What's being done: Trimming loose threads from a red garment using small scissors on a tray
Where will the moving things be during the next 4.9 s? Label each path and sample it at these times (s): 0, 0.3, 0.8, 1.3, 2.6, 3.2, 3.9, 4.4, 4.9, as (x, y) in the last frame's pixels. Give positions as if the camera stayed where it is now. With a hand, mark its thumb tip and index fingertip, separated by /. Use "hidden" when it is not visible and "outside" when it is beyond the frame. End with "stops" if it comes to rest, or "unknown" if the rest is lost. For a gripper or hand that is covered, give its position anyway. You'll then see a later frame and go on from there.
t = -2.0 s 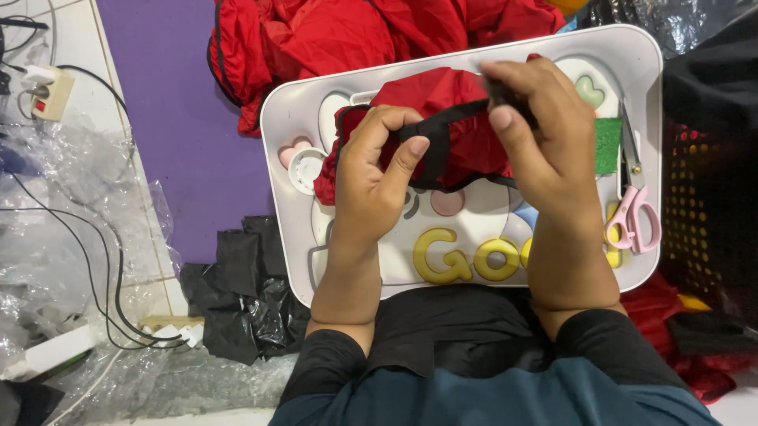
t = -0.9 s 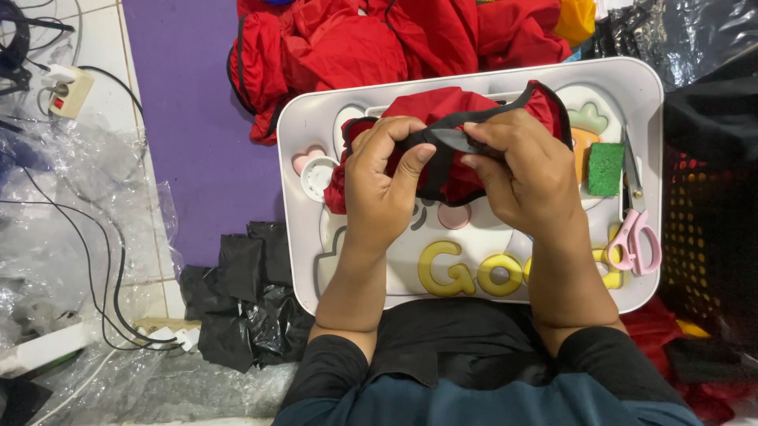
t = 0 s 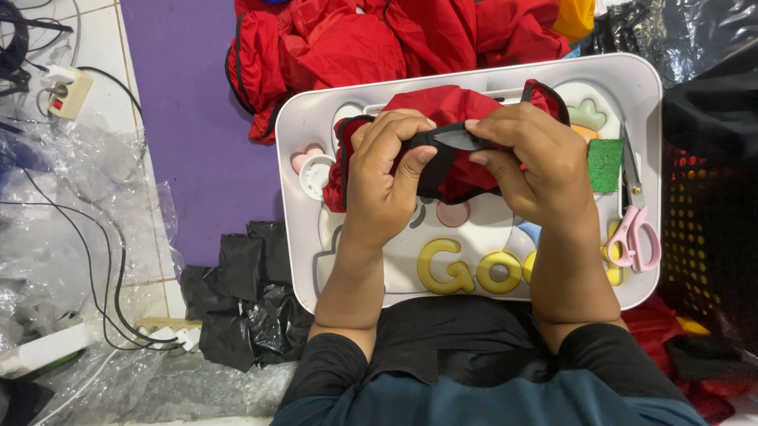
red garment with black trim: (445, 142) (445, 143) (449, 144) (451, 142) (458, 131) (455, 136) (454, 132) (449, 128) (453, 135)
small black thread snips: (469, 140) (488, 133) (521, 132) (504, 165) (499, 178) (480, 142) (474, 133) (468, 132) (462, 133)
left hand: (433, 141)/(441, 134) (428, 139)/(439, 132) (447, 153)/(449, 144) (462, 160)/(467, 140) (429, 144)/(437, 144) (420, 148)/(423, 137) (425, 141)/(410, 124) stops
right hand: (472, 144)/(472, 124) (485, 141)/(485, 108) (490, 145)/(505, 102) (472, 130)/(485, 137) (480, 136)/(492, 132) (479, 151)/(476, 115) (472, 145)/(479, 115) (466, 142)/(473, 114) (462, 141)/(469, 112)

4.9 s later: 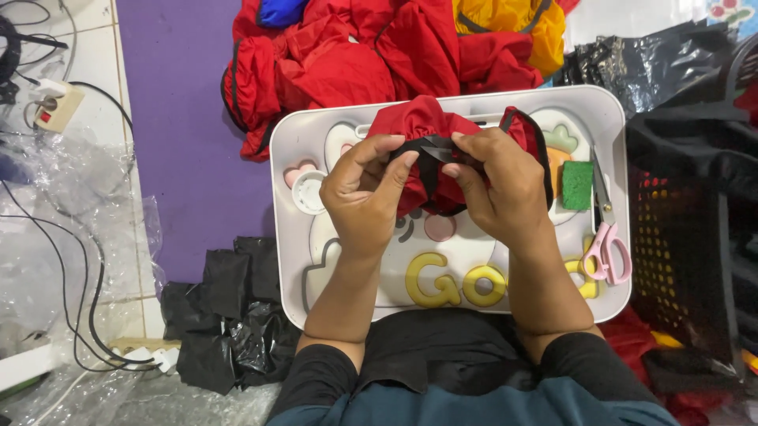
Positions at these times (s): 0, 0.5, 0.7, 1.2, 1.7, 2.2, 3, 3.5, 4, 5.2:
red garment with black trim: (438, 151) (437, 152) (437, 152) (432, 154) (445, 150) (447, 147) (433, 188) (443, 161) (446, 146) (450, 151)
small black thread snips: (447, 150) (452, 149) (461, 146) (486, 143) (528, 170) (559, 151) (567, 130) (498, 169) (519, 178) (534, 187)
left hand: (412, 156)/(400, 140) (410, 155)/(399, 136) (409, 156)/(401, 135) (410, 157)/(398, 135) (415, 145)/(424, 148) (395, 149)/(395, 145) (367, 164)/(376, 184) (419, 169)/(415, 161) (382, 164)/(385, 169) (379, 170)/(375, 192)
right hand: (446, 157)/(452, 131) (449, 154)/(453, 133) (455, 152)/(462, 129) (477, 153)/(481, 128) (485, 132)/(488, 130) (527, 137)/(516, 136) (522, 151)/(530, 172) (467, 151)/(477, 140) (497, 132)/(496, 137) (527, 140)/(540, 158)

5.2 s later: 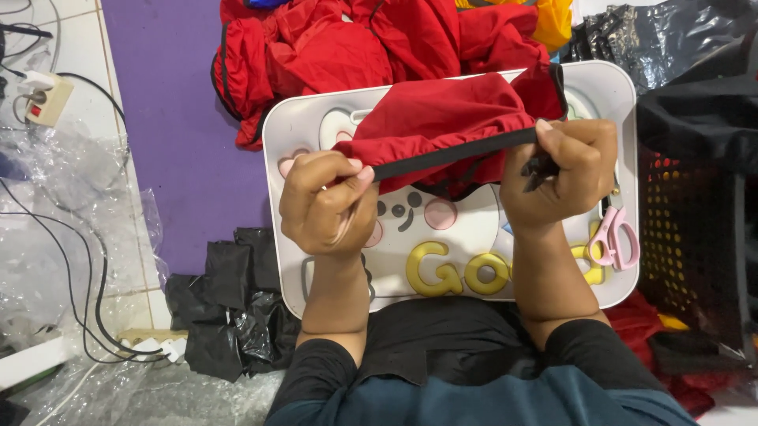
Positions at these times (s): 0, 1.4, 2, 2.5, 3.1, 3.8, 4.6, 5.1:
red garment with black trim: (445, 135) (441, 154) (452, 147) (443, 149) (454, 149) (452, 164) (443, 164) (453, 152)
small black thread snips: (537, 170) (487, 168) (506, 167) (485, 192) (520, 185) (537, 160) (550, 136) (471, 207)
left hand: (371, 158)/(366, 183) (390, 152)/(394, 159) (392, 170)/(398, 194) (392, 164)/(397, 183) (409, 171)/(408, 187) (394, 158)/(403, 159) (371, 149)/(379, 148) (407, 169)/(420, 152)
right hand: (529, 120)/(543, 139) (463, 118)/(473, 105) (510, 127)/(504, 132) (445, 158)/(463, 132) (515, 119)/(515, 136) (486, 145)/(489, 149) (500, 117)/(511, 121) (447, 156)/(465, 149)

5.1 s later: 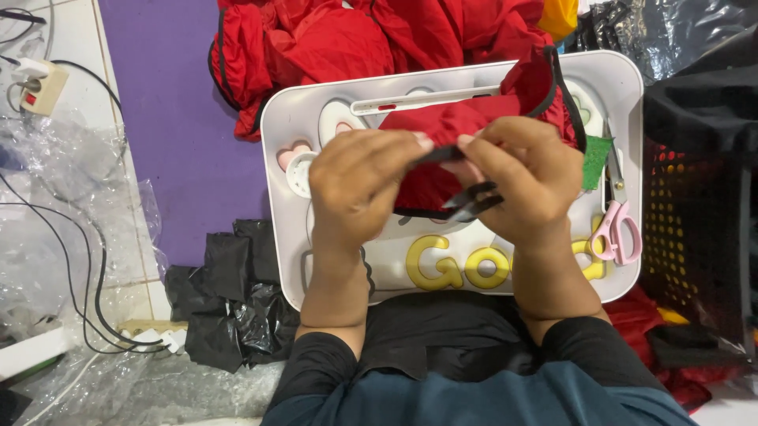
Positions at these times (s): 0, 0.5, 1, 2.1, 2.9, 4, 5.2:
red garment with black trim: (456, 144) (441, 157) (434, 170) (432, 146) (438, 153) (447, 163) (425, 137)
small black thread snips: (474, 201) (507, 163) (526, 134) (507, 180) (546, 184) (561, 109) (512, 186)
left hand: (409, 162)/(423, 144) (372, 155)/(367, 156) (365, 145)/(362, 144) (410, 156)/(405, 150) (374, 166)/(371, 188) (384, 155)/(383, 165) (371, 140)/(385, 146)
right hand: (450, 149)/(469, 141) (465, 130)/(468, 140) (483, 129)/(480, 136) (443, 189)/(457, 148) (526, 112)/(536, 139) (519, 112)/(518, 114) (507, 131)/(504, 117)

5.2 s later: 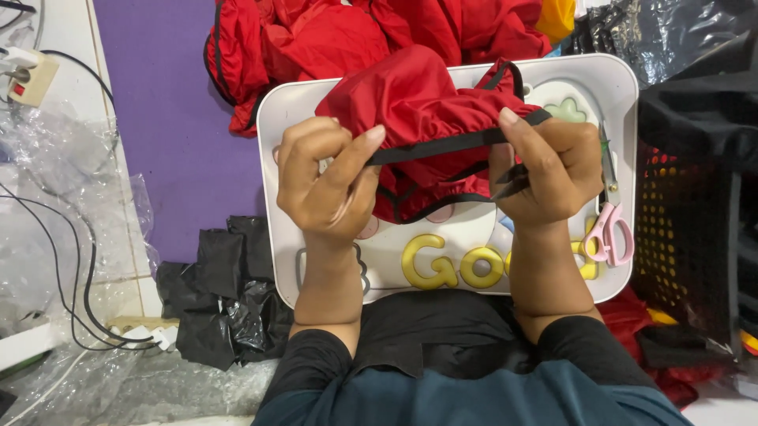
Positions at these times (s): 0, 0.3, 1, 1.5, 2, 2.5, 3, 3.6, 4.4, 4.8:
red garment with black trim: (426, 130) (429, 141) (433, 145) (431, 138) (430, 135) (431, 131) (434, 118) (444, 156) (436, 146) (433, 137)
small black thread snips: (513, 181) (524, 162) (555, 128) (492, 162) (506, 182) (476, 190) (550, 178) (574, 120) (516, 151) (505, 195)
left hand: (373, 132)/(386, 138) (380, 143)/(390, 144) (355, 146)/(365, 169) (427, 153)/(424, 150) (404, 149)/(401, 169) (430, 149)/(422, 173) (366, 144)/(362, 163) (379, 149)/(384, 168) (400, 136)/(407, 139) (404, 130)/(415, 122)
right hand: (508, 125)/(506, 111) (495, 121)/(491, 113) (510, 119)/(512, 124) (469, 125)/(489, 114) (498, 130)/(501, 143) (465, 138)/(464, 150) (533, 106)/(545, 137) (531, 130)/(537, 123) (477, 124)/(489, 128) (462, 153)/(485, 137)

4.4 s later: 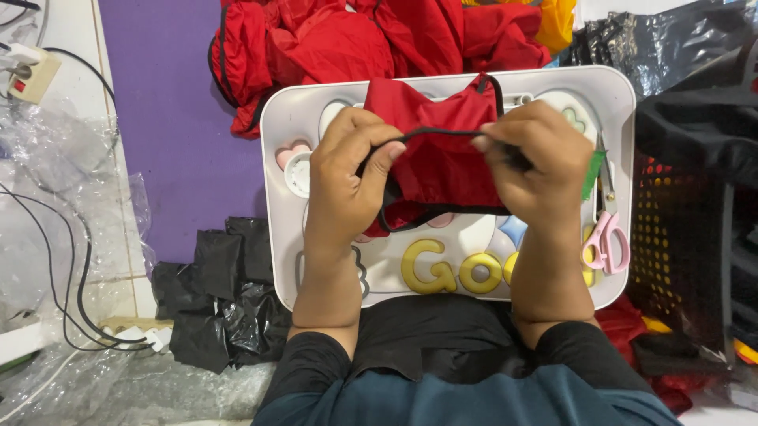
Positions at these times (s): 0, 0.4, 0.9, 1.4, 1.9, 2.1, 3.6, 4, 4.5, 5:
red garment with black trim: (436, 149) (434, 140) (436, 138) (401, 155) (402, 157) (416, 145) (446, 151) (429, 131) (439, 125) (441, 126)
small black thread snips: (514, 155) (504, 198) (481, 172) (486, 167) (502, 165) (530, 163) (542, 154) (488, 191) (554, 185) (574, 178)
left hand: (401, 139)/(408, 142) (404, 133)/(416, 125) (448, 194)/(444, 160) (533, 396)/(546, 375) (498, 408)/(489, 393) (439, 331)/(418, 313) (426, 150)/(434, 148) (435, 142)/(442, 150) (407, 148)/(392, 166) (403, 152)/(391, 162)
right hand: (476, 128)/(487, 133) (462, 157)/(485, 141) (463, 137)/(459, 130) (467, 147)/(462, 123) (478, 140)/(476, 119) (506, 137)/(506, 118) (494, 130)/(497, 125) (457, 151)/(470, 140) (548, 117)/(549, 137) (550, 131)/(561, 151)

